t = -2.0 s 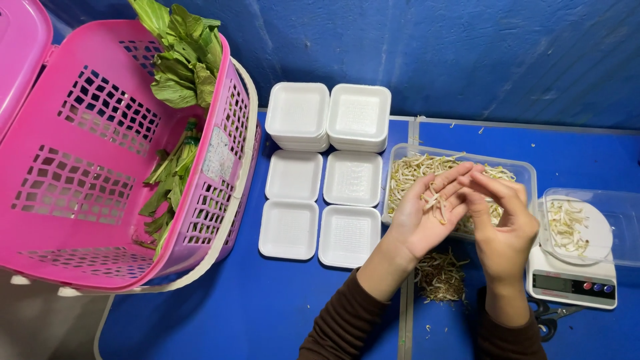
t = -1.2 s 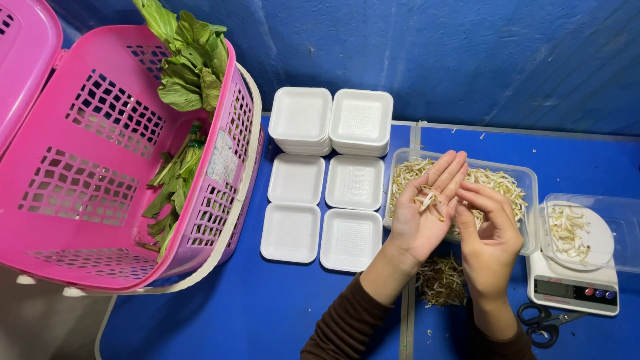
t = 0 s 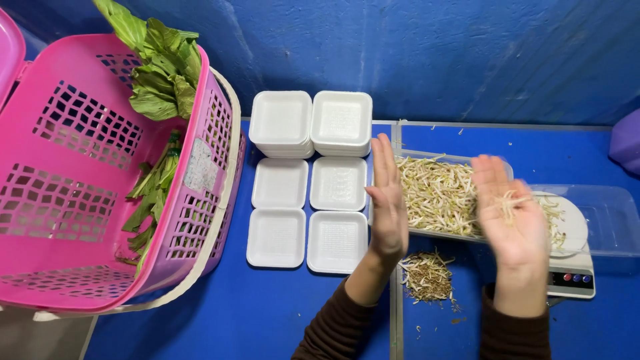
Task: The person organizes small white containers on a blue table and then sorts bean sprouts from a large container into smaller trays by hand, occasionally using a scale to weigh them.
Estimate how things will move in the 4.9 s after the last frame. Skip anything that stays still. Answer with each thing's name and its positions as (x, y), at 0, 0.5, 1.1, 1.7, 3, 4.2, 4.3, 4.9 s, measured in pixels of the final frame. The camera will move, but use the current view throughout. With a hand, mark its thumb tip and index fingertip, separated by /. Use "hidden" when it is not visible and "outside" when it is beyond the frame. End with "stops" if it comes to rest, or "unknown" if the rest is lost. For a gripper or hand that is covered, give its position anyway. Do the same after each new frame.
handful of bean sprouts: hidden hidden hidden hidden (458, 182) (421, 210) (422, 206) (420, 204)
left hand: (366, 188)/(375, 139) (332, 174)/(347, 132) (328, 172)/(350, 130) (324, 172)/(354, 131) (364, 167)/(394, 149) (420, 183)/(449, 173) (417, 182)/(443, 172) (393, 188)/(428, 169)
right hand: (519, 183)/(496, 158) outside (634, 176)/(614, 157) (505, 248)/(469, 225) (466, 183)/(467, 173) (434, 204)/(429, 193) (436, 198)/(433, 183) (450, 202)/(443, 180)

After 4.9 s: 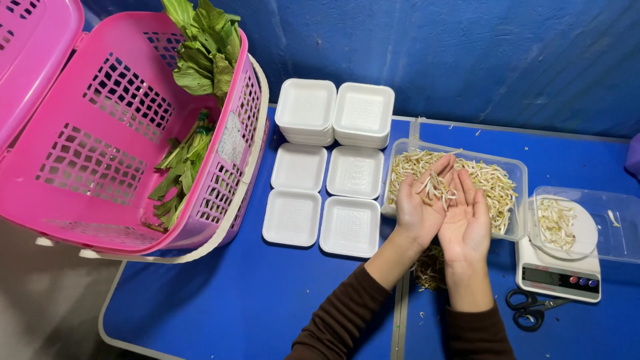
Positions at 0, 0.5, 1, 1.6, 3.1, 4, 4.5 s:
handful of bean sprouts: (437, 189) (453, 197) (522, 207) (608, 218) hidden hidden hidden
left hand: (412, 172)/(447, 157) (442, 174)/(440, 147) (510, 231)/(496, 161) (373, 273)/(370, 244) (382, 271)/(386, 249) (385, 271)/(393, 255) (391, 276)/(400, 260)
right hand: (467, 184)/(462, 164) (474, 187)/(458, 170) (508, 190)/(497, 180) (637, 196)/(609, 196) (535, 326)/(536, 319) (474, 268)/(473, 269) (466, 202)/(463, 190)

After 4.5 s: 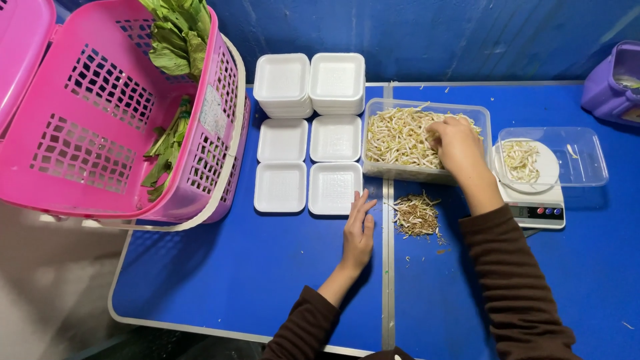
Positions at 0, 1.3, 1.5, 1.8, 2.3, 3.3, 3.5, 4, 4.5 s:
handful of bean sprouts: (432, 141) (396, 152) (401, 153) (411, 159) (428, 171) (412, 156) (486, 152) (563, 141) (554, 139)
left hand: (370, 215)/(378, 202) (397, 135)/(419, 126) (401, 137)/(421, 127) (403, 139)/(418, 126) (399, 142)/(408, 123) (435, 145)/(402, 104) (414, 146)/(388, 106) (366, 147)/(353, 115) (364, 146)/(358, 117)
right hand: (434, 146)/(430, 135) (403, 152)/(398, 139) (408, 158)/(404, 135) (435, 141)/(429, 117) (440, 139)/(426, 126) (447, 149)/(435, 138) (502, 138)/(493, 125) (579, 119)/(557, 120) (570, 117)/(561, 115)

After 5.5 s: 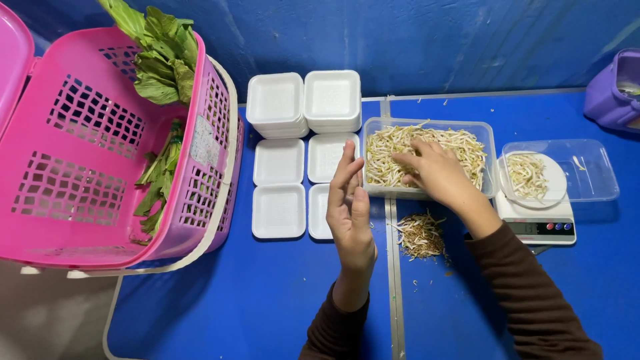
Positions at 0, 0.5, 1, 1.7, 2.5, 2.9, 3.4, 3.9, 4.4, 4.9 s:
handful of bean sprouts: hidden (430, 148) (452, 146) (420, 174) (410, 195) (415, 198) (420, 198) (423, 198) (420, 201) (452, 189)
left hand: (361, 188)/(360, 160) (362, 182)/(366, 159) (389, 170)/(394, 149) (393, 163)/(413, 152) (411, 174)/(418, 153) (377, 170)/(400, 147) (371, 167)/(391, 144) (392, 172)/(392, 143) (389, 169)/(394, 139) (412, 176)/(401, 134)
right hand: (401, 179)/(395, 160) (435, 145)/(431, 133) (456, 141)/(452, 134) (424, 169)/(422, 162) (397, 183)/(397, 160) (416, 179)/(416, 155) (430, 178)/(429, 157) (438, 183)/(431, 163) (439, 180)/(427, 163) (431, 179)/(416, 166)

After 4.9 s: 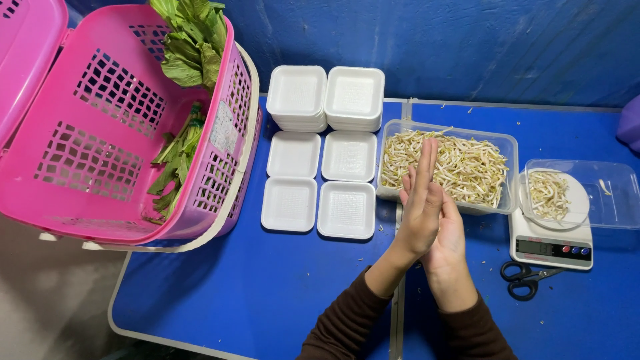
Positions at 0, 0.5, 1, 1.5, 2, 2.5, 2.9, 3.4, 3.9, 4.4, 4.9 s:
handful of bean sprouts: (472, 200) (503, 192) (588, 184) hidden hidden hidden hidden hidden hidden hidden hidden
handful of bean sprouts: hidden hidden hidden hidden hidden hidden (469, 153) (429, 181) (415, 207) (417, 204) (426, 208)
left hand: (436, 184)/(427, 139) (400, 182)/(412, 144) (380, 174)/(385, 145) (378, 173)/(385, 147) (375, 174)/(383, 148) (372, 172)/(378, 147) (376, 170)/(382, 147) (401, 171)/(420, 162) (412, 175)/(442, 162) (412, 176)/(442, 160) (392, 169)/(429, 150)
right hand: (450, 187)/(436, 173) (511, 173)/(503, 160) (624, 158)/(600, 153) outside/(634, 143) (490, 163)/(482, 151) (434, 168)/(431, 166) (470, 143)/(469, 135) (435, 173)/(437, 163) (417, 198)/(416, 187) (462, 181)/(457, 163) (462, 187)/(452, 175)

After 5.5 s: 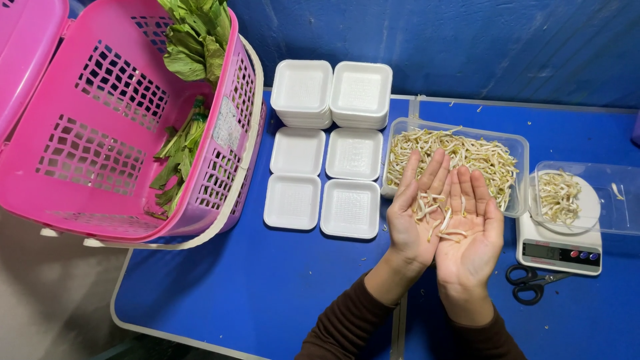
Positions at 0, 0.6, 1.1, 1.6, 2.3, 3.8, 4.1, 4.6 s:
handful of bean sprouts: (434, 213) (541, 199) (631, 187) (623, 181) (614, 185) hidden hidden hidden
left hand: (415, 182)/(417, 150) (469, 242)/(455, 156) (411, 214)/(419, 151) (396, 198)/(414, 147) unknown
right hand: (462, 205)/(448, 195) (438, 181)/(422, 176) outside outside/(632, 158) outside/(636, 140) outside (573, 149)/(579, 135) (468, 173)/(469, 171)

